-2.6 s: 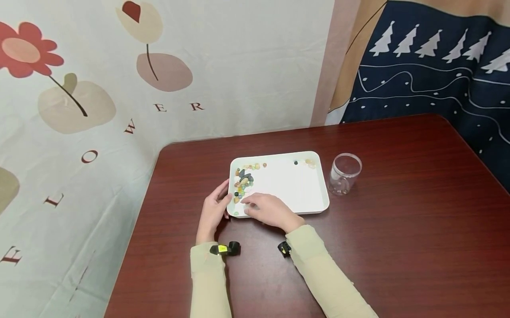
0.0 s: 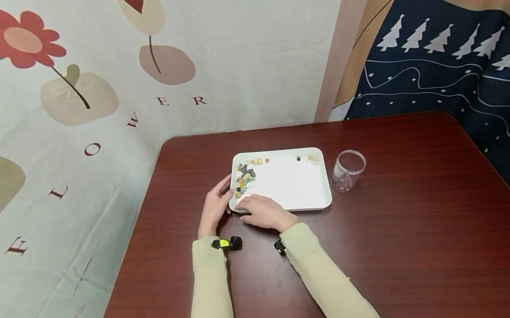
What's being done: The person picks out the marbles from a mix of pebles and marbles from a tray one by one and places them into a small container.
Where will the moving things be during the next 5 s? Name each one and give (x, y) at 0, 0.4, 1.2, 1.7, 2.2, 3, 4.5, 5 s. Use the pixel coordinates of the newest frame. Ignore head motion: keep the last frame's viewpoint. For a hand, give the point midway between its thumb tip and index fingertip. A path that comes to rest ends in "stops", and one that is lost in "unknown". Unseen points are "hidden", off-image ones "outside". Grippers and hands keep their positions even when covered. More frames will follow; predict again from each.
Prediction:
pale green glass marble: (241, 210) (242, 210) (242, 210) (242, 208) (243, 200) (260, 185) (310, 165) (330, 158)
right hand: (231, 215) (232, 213) (233, 211) (234, 211) (236, 202) (252, 187) (301, 168) (321, 159)

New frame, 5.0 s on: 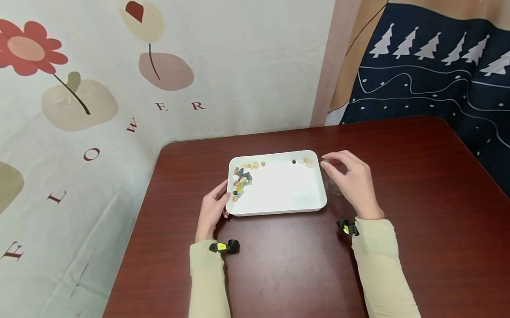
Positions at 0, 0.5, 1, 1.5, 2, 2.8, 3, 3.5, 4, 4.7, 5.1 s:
pale green glass marble: (325, 161) (341, 158) (349, 157) hidden hidden hidden hidden hidden hidden hidden hidden
right hand: (317, 162) (334, 156) (342, 156) (341, 159) (340, 161) (340, 162) (340, 162) (340, 162) (341, 157) (338, 152) (323, 155)

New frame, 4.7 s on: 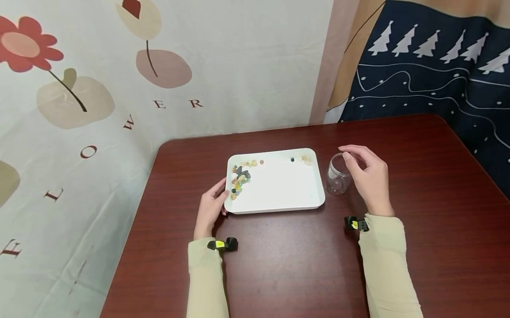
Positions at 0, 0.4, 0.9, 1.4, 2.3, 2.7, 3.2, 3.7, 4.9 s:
right hand: (337, 151) (322, 154) (299, 159) (283, 163) (256, 180) (252, 176) (252, 172) (245, 178) (242, 186)

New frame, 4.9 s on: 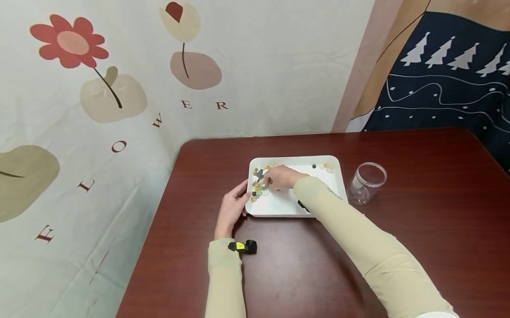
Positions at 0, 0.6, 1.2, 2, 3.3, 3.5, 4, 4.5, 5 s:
green glass marble: (267, 185) (269, 180) (277, 172) (288, 170) (313, 179) (316, 178) (332, 171) (345, 167) (372, 160)
right hand: (263, 188) (265, 184) (270, 173) (280, 172) (305, 180) (309, 178) (325, 171) (338, 168) (366, 160)

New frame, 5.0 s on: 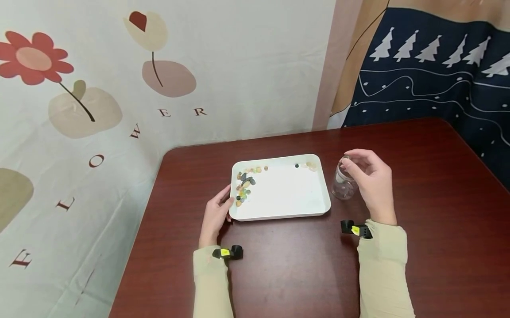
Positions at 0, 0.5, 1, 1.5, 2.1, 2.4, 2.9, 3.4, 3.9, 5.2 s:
green glass marble: (346, 156) (357, 155) (353, 157) hidden hidden hidden hidden hidden hidden hidden
right hand: (339, 157) (351, 156) (347, 156) (344, 157) (345, 158) (344, 159) (339, 162) (338, 163) (338, 164) (341, 160)

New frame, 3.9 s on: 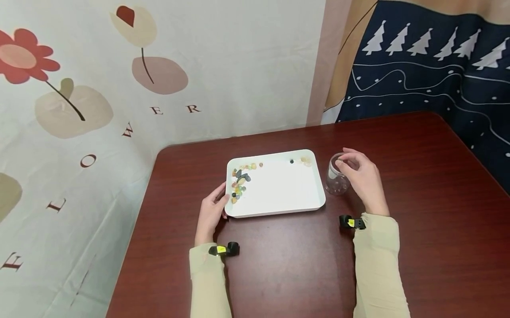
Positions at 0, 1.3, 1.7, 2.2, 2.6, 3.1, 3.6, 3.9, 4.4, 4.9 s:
right hand: (332, 159) (334, 155) (345, 147) (343, 144) (324, 147) (307, 153) (284, 161) (275, 164) (261, 175) (249, 178)

